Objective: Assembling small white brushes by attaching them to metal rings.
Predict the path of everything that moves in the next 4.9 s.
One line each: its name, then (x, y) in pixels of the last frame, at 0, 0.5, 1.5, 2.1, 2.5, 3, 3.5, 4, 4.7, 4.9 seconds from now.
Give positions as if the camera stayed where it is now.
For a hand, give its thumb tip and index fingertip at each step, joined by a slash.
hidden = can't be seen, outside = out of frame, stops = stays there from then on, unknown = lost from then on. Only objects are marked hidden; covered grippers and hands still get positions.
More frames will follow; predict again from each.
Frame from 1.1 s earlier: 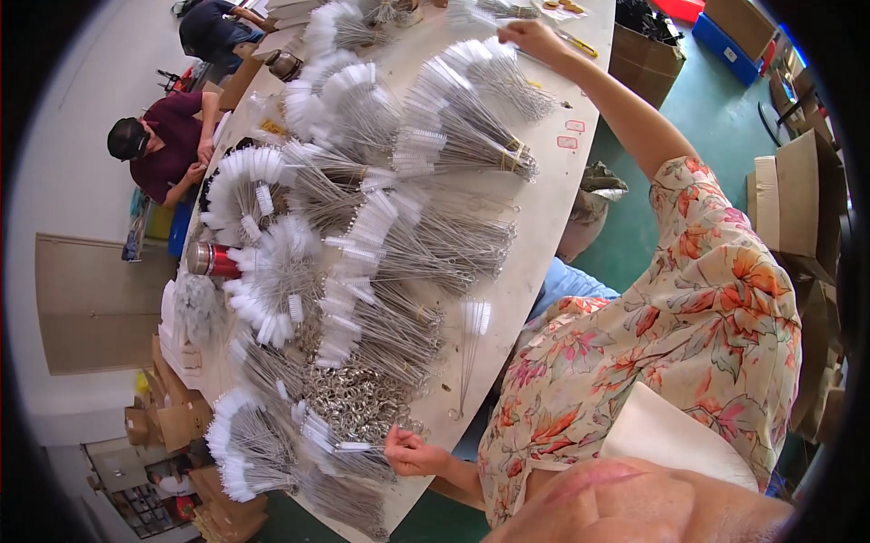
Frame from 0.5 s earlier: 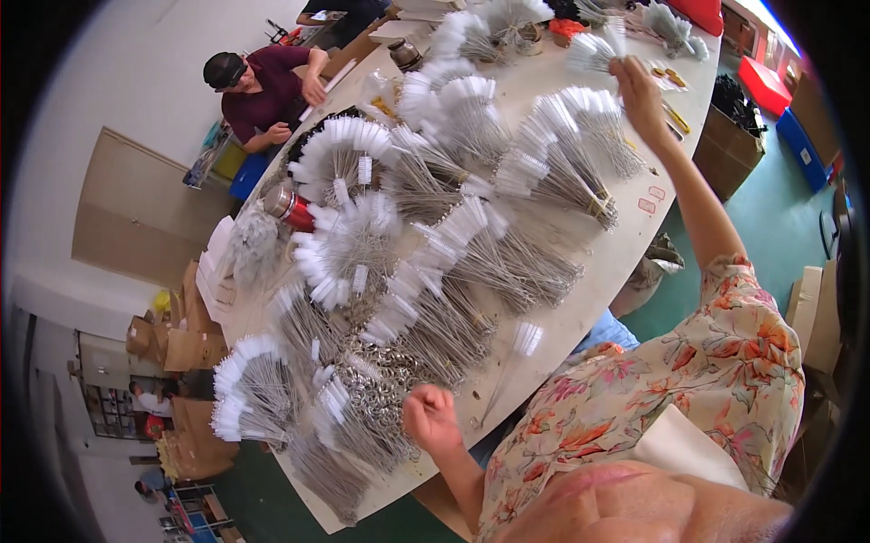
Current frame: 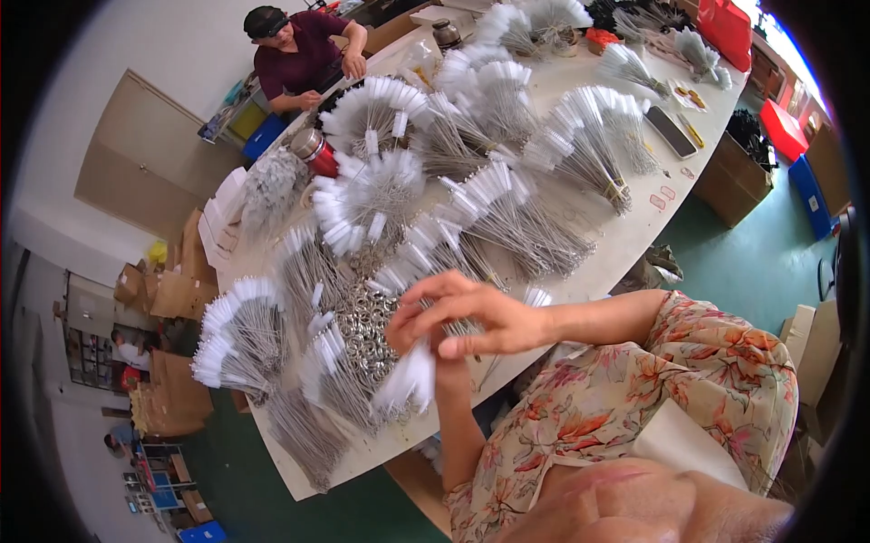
metal ring with thin white brushes: (536, 299) (536, 299) (504, 339) (452, 379) (442, 376) (429, 363) (422, 358) (410, 363) stops
small bunch of white wire brushes: (412, 369) (509, 280) (619, 274) (513, 338) (476, 370) (432, 357) (426, 351) (407, 354) (405, 349) (426, 358)
left hand: (435, 326)/(421, 316) (433, 325)/(385, 310) (474, 391)/(467, 392) (445, 382)/(443, 367) (440, 379)/(426, 357) (421, 368)/(402, 344) (411, 361)/(393, 340) (400, 363)/(380, 343) (401, 353)/(377, 336) (400, 354)/(379, 335)
right hand: (448, 353)/(421, 333) (469, 240)/(464, 257) (575, 305)/(574, 303) (483, 377)/(479, 375) (467, 367)/(466, 371) (428, 349)/(429, 352) (423, 350)/(423, 350) (409, 350)/(411, 350) (412, 346)/(408, 351) (417, 348)/(412, 349)

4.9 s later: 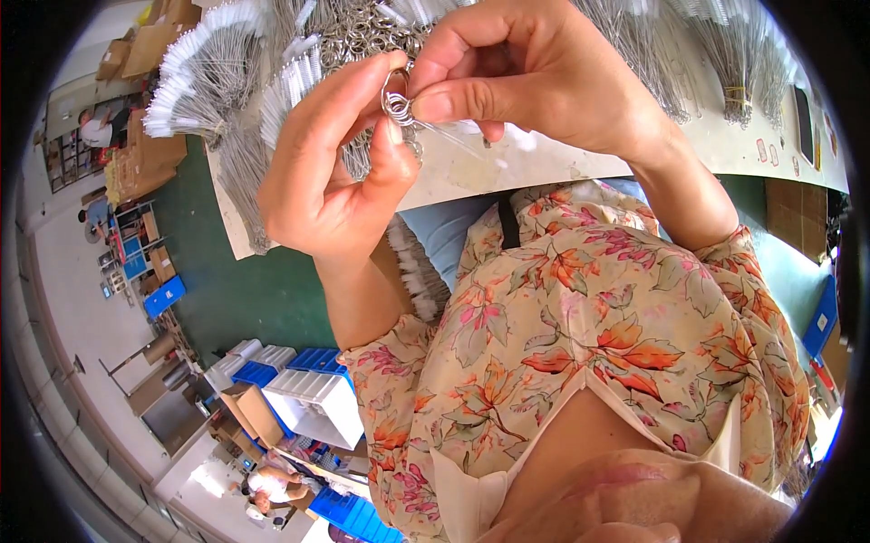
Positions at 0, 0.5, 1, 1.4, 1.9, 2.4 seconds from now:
metal ring with thin white brushes: (412, 119) (406, 122) (374, 175) (344, 232) (320, 313) (431, 274)
small bunch of white wire brushes: (435, 128) (435, 129) (393, 178) (360, 244) (328, 307) (425, 278)
left hand: (389, 104)/(357, 61) (360, 105)/(364, 89) (335, 168)/(344, 149) (283, 215)/(293, 196) (272, 285)/(281, 274) (446, 242)/(445, 240)
right hand: (426, 102)/(414, 101) (428, 113)/(423, 108) (376, 157)/(378, 159) (341, 198)/(343, 193) (398, 205)/(395, 196) (434, 177)/(436, 170)

